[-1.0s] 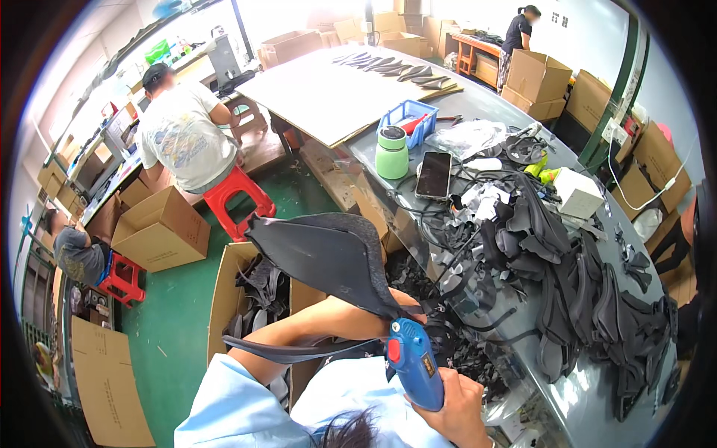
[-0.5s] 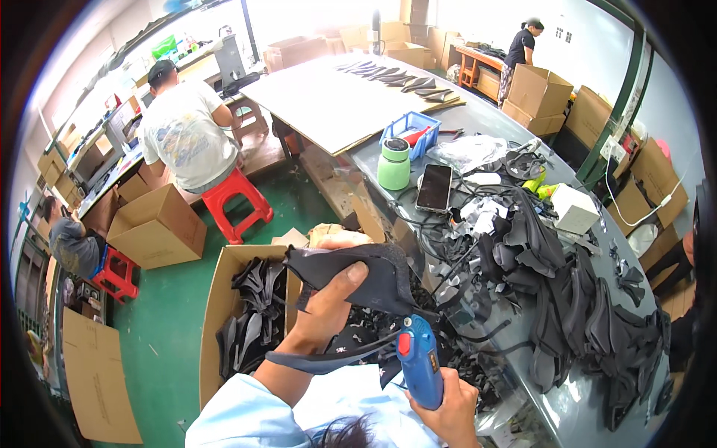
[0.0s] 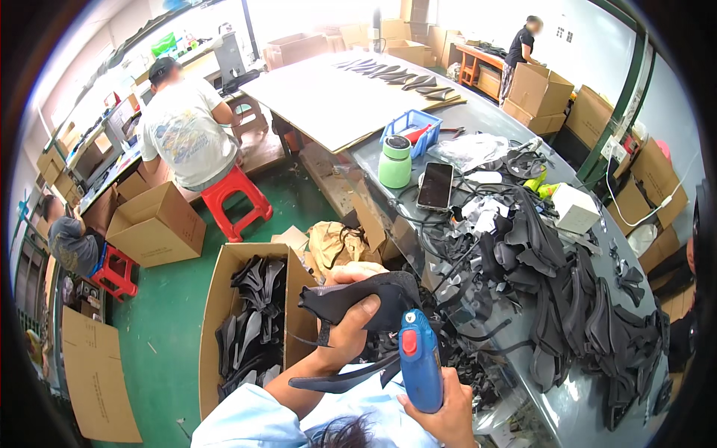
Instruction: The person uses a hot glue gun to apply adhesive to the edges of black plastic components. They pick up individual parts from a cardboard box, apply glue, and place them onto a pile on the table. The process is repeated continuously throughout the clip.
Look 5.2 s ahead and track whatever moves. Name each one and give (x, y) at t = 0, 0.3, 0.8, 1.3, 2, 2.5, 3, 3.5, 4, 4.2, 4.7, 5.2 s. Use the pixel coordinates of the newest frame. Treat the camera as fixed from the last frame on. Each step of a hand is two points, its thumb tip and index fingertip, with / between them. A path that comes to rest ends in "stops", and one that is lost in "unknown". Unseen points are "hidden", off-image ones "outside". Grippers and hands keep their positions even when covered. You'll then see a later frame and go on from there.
blue handheld power tool with red button: (420, 361) (424, 359) (419, 364) (466, 327) (500, 318) (477, 320) (465, 322) (462, 325) (438, 351) (428, 355) (430, 360) (425, 366)
black forked saddle-shaped piece: (364, 305) (372, 311) (378, 316) (364, 376) (388, 330) (388, 324) (393, 326) (392, 326) (350, 296) (344, 301) (343, 288) (340, 284)
left hand: (376, 304)/(366, 277) (386, 308)/(385, 283) (401, 327)/(410, 299) (413, 393)/(436, 354) (398, 343)/(416, 334) (410, 334)/(423, 330) (412, 333)/(419, 335) (410, 333)/(420, 335) (346, 308)/(362, 283) (343, 316)/(356, 290) (350, 308)/(368, 289) (360, 307)/(376, 288)
right hand: (402, 400)/(431, 373) (411, 395)/(438, 372) (415, 397)/(437, 375) (424, 374)/(456, 350) (458, 348)/(484, 336) (446, 360)/(476, 339) (439, 365)/(460, 342) (440, 372)/(463, 342) (410, 389)/(446, 364) (400, 395)/(439, 366) (414, 395)/(446, 372) (422, 394)/(446, 373)

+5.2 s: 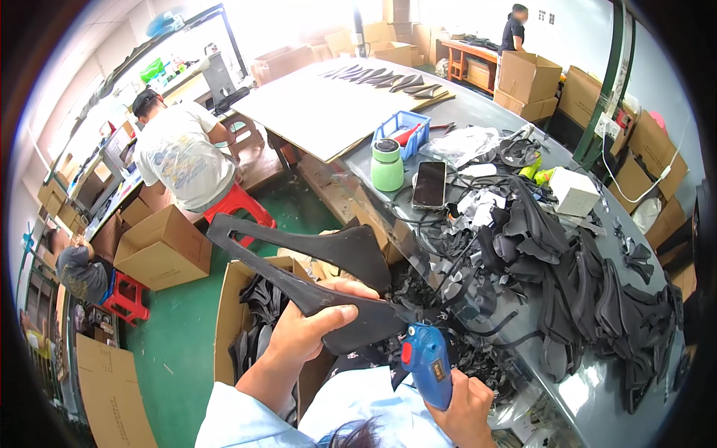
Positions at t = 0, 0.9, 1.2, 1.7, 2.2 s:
blue handheld power tool with red button: (428, 365) (427, 366) (421, 363) (482, 372) (492, 367)
black forked saddle-shaped piece: (330, 293) (252, 357) hidden hidden hidden
left hand: (350, 314)/(366, 294) (256, 359)/(259, 359) (304, 336)/(307, 337) (543, 261)/(539, 258) (510, 222)/(527, 220)
right hand: (427, 394)/(449, 371) (417, 402)/(441, 379) (414, 396)/(438, 374) (454, 394)/(485, 380) (468, 391)/(495, 375)

